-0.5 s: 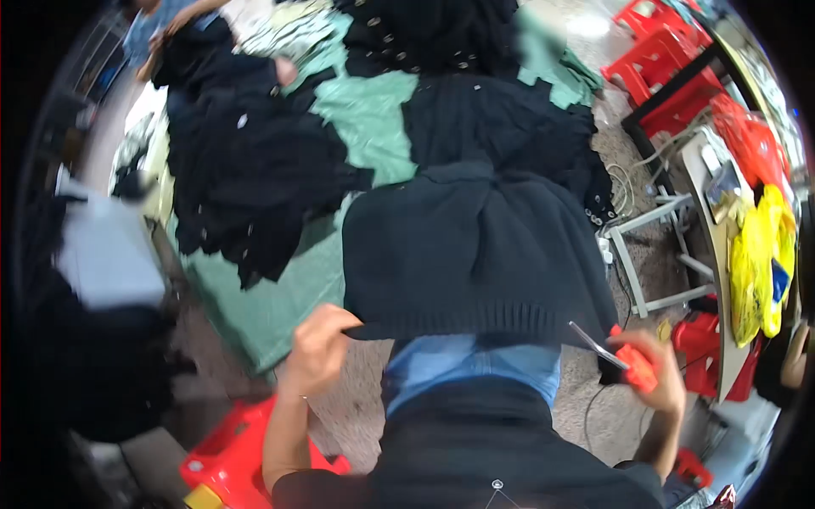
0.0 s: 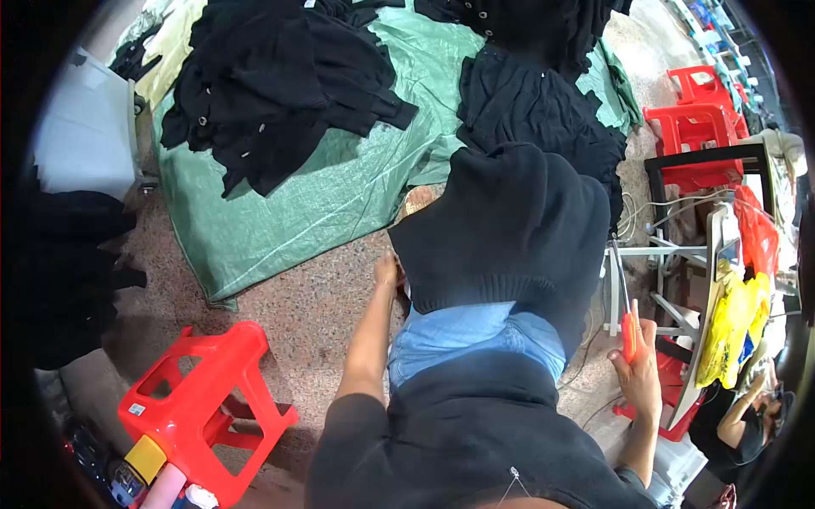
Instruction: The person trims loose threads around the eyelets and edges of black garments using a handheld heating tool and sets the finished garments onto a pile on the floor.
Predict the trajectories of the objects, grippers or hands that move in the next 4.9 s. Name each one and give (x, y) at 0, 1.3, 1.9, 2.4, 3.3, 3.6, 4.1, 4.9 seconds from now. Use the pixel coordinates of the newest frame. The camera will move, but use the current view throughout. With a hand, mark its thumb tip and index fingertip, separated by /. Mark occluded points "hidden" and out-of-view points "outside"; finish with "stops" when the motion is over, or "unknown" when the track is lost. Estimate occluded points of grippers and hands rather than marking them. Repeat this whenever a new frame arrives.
black knit cardigan with metal buttons: (509, 229) (513, 222) (509, 222) (510, 223) (520, 225) (515, 224) (535, 242) (529, 230)
orange-handled heating tool: (628, 324) (483, 249) (502, 283) (503, 297) (499, 288) (508, 320) (647, 309) (590, 312)
left hand: (389, 248)/(400, 262) (363, 218)/(362, 191) (365, 216)/(380, 212) (358, 215)/(371, 206) (405, 251)/(407, 224) (380, 231)/(381, 217) (312, 192)/(312, 193) (434, 264)/(437, 242)
right hand: (609, 355)/(633, 305) (489, 281)/(520, 272) (508, 313)/(533, 299) (512, 322)/(536, 310) (509, 315)/(534, 305) (521, 338)/(542, 325) (636, 322)/(640, 313) (585, 336)/(596, 325)

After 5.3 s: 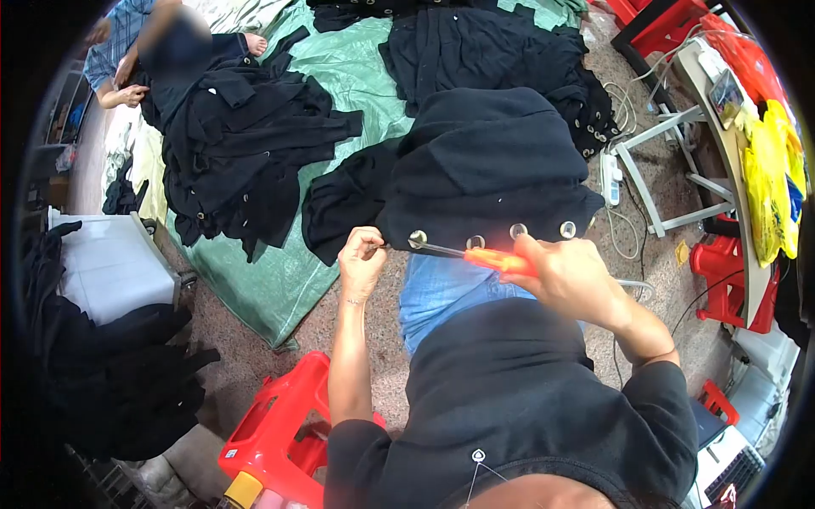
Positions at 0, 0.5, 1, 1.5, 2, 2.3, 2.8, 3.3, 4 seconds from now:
black knit cardigan with metal buttons: (478, 172) (485, 168) (491, 165) (495, 170) (503, 165) (509, 166) (513, 169) (535, 172) (491, 169)
orange-handled heating tool: (490, 260) (529, 253) (557, 248) (549, 266) (594, 265) (594, 269) (608, 273) (638, 277) (628, 230)
left hand: (384, 251)/(382, 243) (416, 254)/(413, 230) (439, 252)/(437, 231) (445, 256)/(437, 239) (488, 245)/(494, 230) (493, 243)/(499, 229) (525, 247)/(526, 231) (569, 250)/(578, 236) (437, 196)/(423, 168)
right hand: (510, 281)/(528, 257) (539, 279)/(563, 261) (562, 277)/(577, 259) (560, 290)/(568, 272) (600, 287)/(606, 275) (602, 288)/(608, 278) (614, 292)/(618, 285) (639, 294)/(639, 291) (622, 245)/(626, 237)

